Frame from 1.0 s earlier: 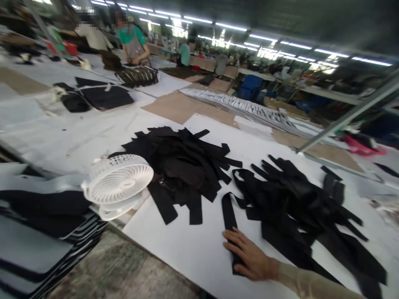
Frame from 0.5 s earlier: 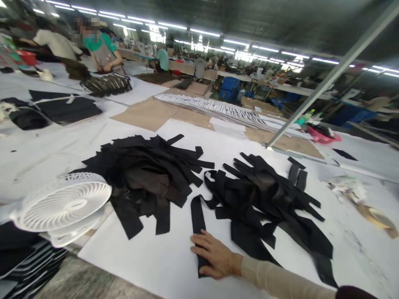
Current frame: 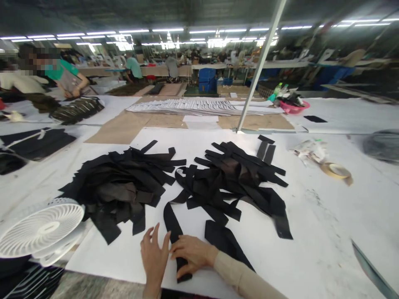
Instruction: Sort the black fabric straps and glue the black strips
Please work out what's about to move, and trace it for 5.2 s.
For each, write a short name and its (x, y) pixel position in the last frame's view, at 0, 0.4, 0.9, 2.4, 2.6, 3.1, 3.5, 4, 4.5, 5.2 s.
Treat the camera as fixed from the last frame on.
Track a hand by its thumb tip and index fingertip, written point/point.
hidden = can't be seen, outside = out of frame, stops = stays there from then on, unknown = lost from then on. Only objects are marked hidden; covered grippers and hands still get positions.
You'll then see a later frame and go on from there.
black fabric strap: (173, 226) (186, 228) (183, 220) (180, 232) (180, 230) (185, 229) (192, 243) (191, 244) (191, 250) hidden
black fabric strap: (223, 239) (243, 274) (239, 251) hidden hidden hidden hidden hidden hidden hidden
left hand: (168, 232)/(159, 223) (180, 217)/(175, 207) (180, 215)/(175, 203) (152, 199)/(161, 206) (172, 203)/(165, 204) (182, 216)/(165, 211) (184, 204)/(176, 200) (191, 206)/(177, 200) (188, 204)/(177, 199) (187, 204)/(174, 198)
right hand: (176, 276)/(171, 259) (230, 262)/(230, 232) (246, 251)/(243, 245) (194, 253)/(194, 256) (193, 248)/(189, 237) (196, 244)/(194, 238) (214, 240)/(205, 231) (189, 196)/(188, 193) (235, 238)/(241, 241) (191, 206)/(185, 198)

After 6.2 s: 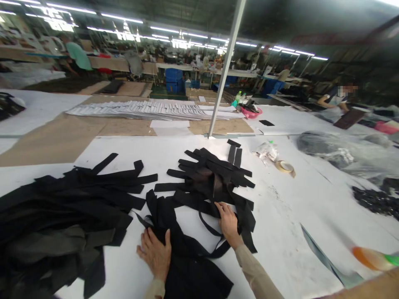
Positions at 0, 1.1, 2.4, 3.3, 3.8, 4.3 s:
bunch of black fabric straps: (211, 183) (210, 174) stops

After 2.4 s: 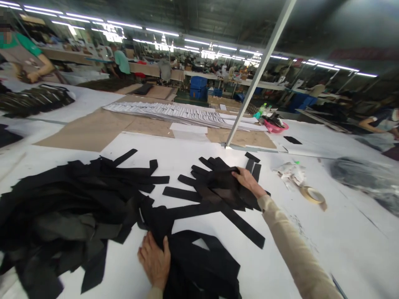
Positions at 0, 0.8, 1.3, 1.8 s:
right hand: (232, 172)/(232, 173) (247, 237)/(243, 231) (198, 273)/(176, 256) (217, 220)/(211, 210)

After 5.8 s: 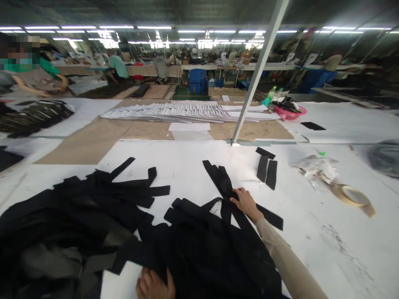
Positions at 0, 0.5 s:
bunch of black fabric straps: (209, 249) (197, 288)
right hand: (233, 199)/(233, 191) (210, 278)/(208, 256)

